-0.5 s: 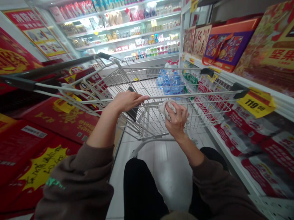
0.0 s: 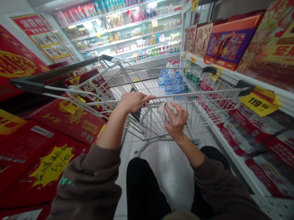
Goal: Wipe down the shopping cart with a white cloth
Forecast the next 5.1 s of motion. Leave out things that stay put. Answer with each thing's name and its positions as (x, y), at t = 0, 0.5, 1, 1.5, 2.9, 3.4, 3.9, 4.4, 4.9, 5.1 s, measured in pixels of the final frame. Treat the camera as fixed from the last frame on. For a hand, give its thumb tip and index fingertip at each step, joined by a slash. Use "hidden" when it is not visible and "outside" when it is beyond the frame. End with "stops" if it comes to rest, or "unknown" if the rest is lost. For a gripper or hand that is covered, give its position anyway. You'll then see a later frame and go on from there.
white cloth: (169, 110) (173, 109) (157, 113) (154, 114) (141, 117) (144, 122) (151, 125) (149, 122) (151, 116) (153, 120)
left hand: (153, 97)/(147, 104) (154, 98)/(146, 103) (156, 97)/(146, 105) (121, 103)/(135, 99) (110, 109)/(135, 100) stops
right hand: (169, 115)/(166, 106) (171, 114)/(169, 105) (159, 118)/(154, 109) (157, 120)/(149, 112) (141, 125)/(133, 120) (142, 126)/(138, 122) (149, 128)/(147, 129) (147, 128)/(143, 125) (151, 122)/(143, 116) (154, 125)/(147, 120)

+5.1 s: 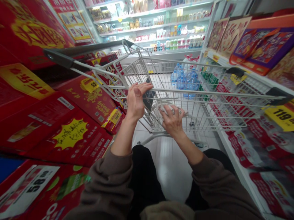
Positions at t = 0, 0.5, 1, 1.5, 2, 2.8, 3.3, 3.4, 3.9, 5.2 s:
white cloth: (166, 111) (172, 112) (175, 109) (178, 107) (182, 107) (189, 110) (195, 107) (196, 106) (199, 108) (211, 114)
left hand: (136, 89)/(156, 88) (135, 86)/(155, 87) (134, 85)/(155, 87) (141, 91)/(155, 85) (177, 100)/(175, 85) (172, 97)/(175, 83) (185, 89)/(184, 76) (190, 88)/(188, 76) (189, 86)/(184, 82) (188, 85)/(183, 83)
right hand: (165, 116)/(159, 111) (172, 117)/(166, 111) (175, 114)/(170, 109) (179, 113)/(172, 107) (182, 115)/(176, 110) (191, 116)/(185, 111) (196, 113)/(190, 108) (196, 113)/(191, 107) (199, 114)/(193, 109) (210, 115)/(206, 114)

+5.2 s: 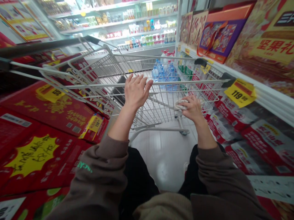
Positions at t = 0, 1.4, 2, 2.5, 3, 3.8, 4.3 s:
white cloth: (183, 105) (197, 98) (202, 101) (206, 99) (210, 98) (217, 96) (221, 96)
right hand: (183, 106)/(179, 106) (196, 101)/(195, 98) (199, 103)/(199, 100) (203, 102)/(203, 99) (207, 102)/(209, 99) (211, 99)/(215, 97) (215, 99)/(220, 95)

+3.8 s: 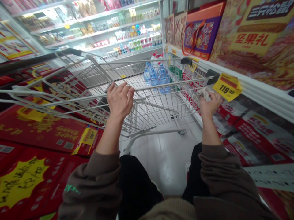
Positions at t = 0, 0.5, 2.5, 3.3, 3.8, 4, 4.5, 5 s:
white cloth: (205, 94) (209, 93) (217, 96) (209, 100) (204, 102) (203, 100) (205, 101) (207, 99)
right hand: (201, 97)/(204, 94) (204, 96)/(209, 92) (217, 96)/(216, 91) unknown

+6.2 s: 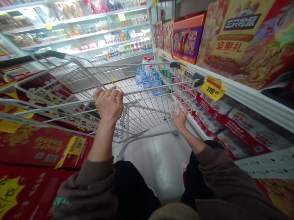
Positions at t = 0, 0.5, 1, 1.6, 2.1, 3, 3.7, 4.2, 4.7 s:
white cloth: (177, 108) (175, 108) (176, 107) (178, 107) (171, 111) (171, 109) (171, 110) (162, 114) (161, 114)
right hand: (174, 112)/(177, 106) (174, 113)/(175, 107) (174, 112)/(175, 106) (175, 111)/(177, 105) (170, 114)/(171, 109) (168, 115)/(168, 108) (168, 114)/(167, 108) (163, 118)/(161, 112) (161, 118)/(160, 111)

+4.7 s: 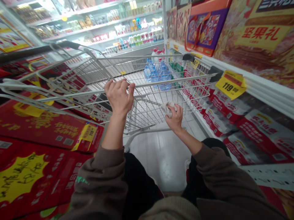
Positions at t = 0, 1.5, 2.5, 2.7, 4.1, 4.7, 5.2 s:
white cloth: (169, 109) (162, 107) (160, 107) (156, 110) (145, 109) (142, 107) (142, 110)
left hand: (134, 83)/(134, 87) (134, 84)/(133, 88) (134, 84)/(133, 88) (135, 84)/(133, 88) (136, 84)/(133, 86) (137, 85)/(134, 87) (95, 94)/(97, 92)
right hand: (169, 113)/(168, 106) (162, 113)/(159, 105) (160, 113)/(157, 105) (158, 115)/(154, 109) (145, 116)/(140, 111) (143, 114)/(136, 108) (143, 116)/(136, 111)

